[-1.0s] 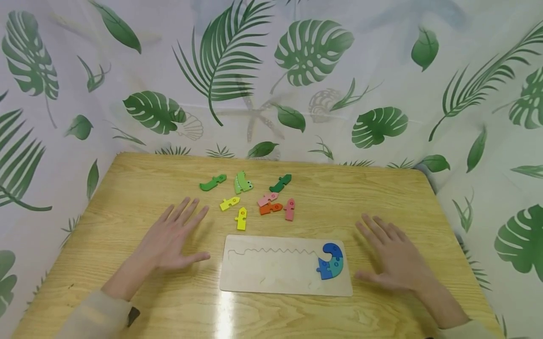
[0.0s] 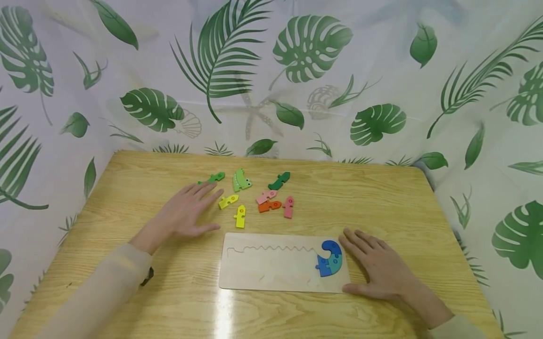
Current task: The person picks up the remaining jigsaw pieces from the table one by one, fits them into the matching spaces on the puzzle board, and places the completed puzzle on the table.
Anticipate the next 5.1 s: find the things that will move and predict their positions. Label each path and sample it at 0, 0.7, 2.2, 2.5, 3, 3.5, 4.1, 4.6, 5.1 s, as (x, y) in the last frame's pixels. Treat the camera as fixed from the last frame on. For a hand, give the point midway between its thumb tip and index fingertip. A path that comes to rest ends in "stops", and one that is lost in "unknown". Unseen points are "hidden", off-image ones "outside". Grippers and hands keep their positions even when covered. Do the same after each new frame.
left hand: (234, 204) (241, 189) (256, 181) stops

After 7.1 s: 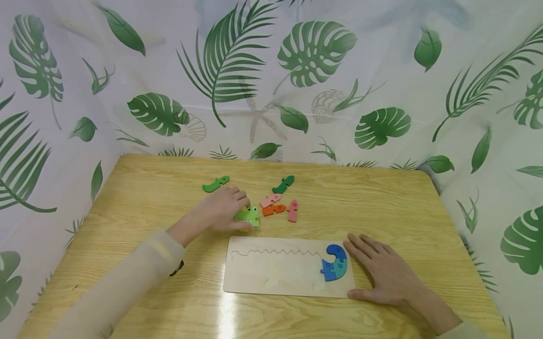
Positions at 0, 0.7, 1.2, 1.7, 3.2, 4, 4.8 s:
light green crocodile head piece: (249, 218) (253, 237) (254, 249) (254, 258) (251, 261) stops
left hand: (261, 213) (265, 231) (266, 243) (266, 251) (264, 255) stops

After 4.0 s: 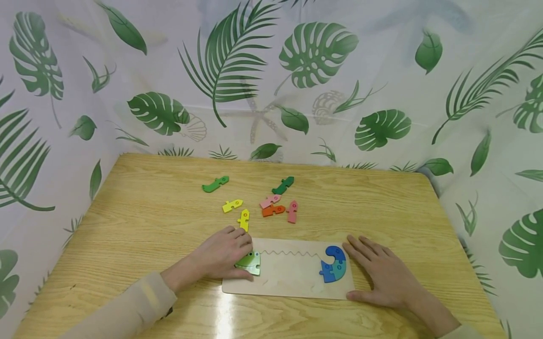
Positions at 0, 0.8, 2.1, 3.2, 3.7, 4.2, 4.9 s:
left hand: (262, 256) (261, 255) (247, 225) (237, 199) (234, 191) (235, 186) (234, 184)

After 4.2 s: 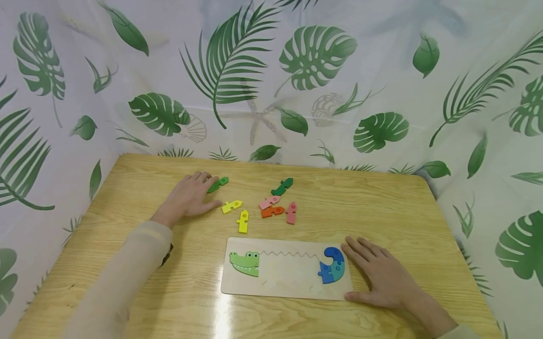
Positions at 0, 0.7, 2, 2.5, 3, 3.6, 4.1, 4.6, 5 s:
green curved puzzle piece: (216, 185) (216, 185) (209, 189) (209, 193) stops
left hand: (234, 187) (233, 185) (226, 188) (224, 191) stops

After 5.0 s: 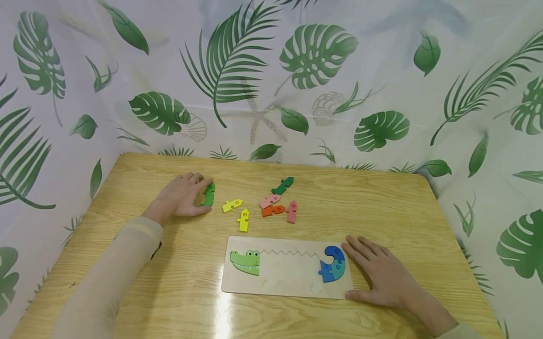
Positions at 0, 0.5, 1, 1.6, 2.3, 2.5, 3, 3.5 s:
green curved puzzle piece: (209, 196) (207, 197) (208, 202) (210, 208) (214, 217) (218, 219) (227, 225) (235, 234)
left hand: (226, 192) (223, 193) (223, 199) (224, 204) (229, 212) (233, 214) (240, 218) (249, 227)

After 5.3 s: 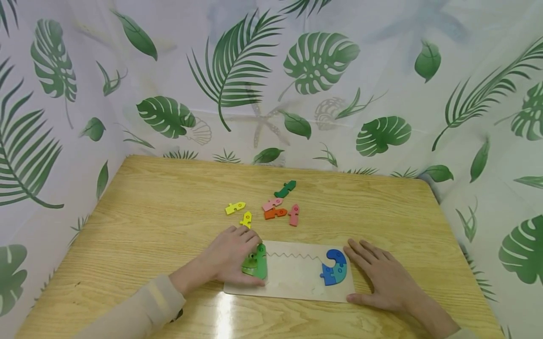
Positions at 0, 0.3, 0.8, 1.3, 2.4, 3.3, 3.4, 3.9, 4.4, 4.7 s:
green curved puzzle piece: (262, 263) (263, 264) (266, 266) (269, 269) (273, 270) stops
left hand: (272, 254) (274, 256) (277, 258) (281, 260) (284, 262) (284, 264) (284, 264) (284, 265) (284, 258) (280, 254)

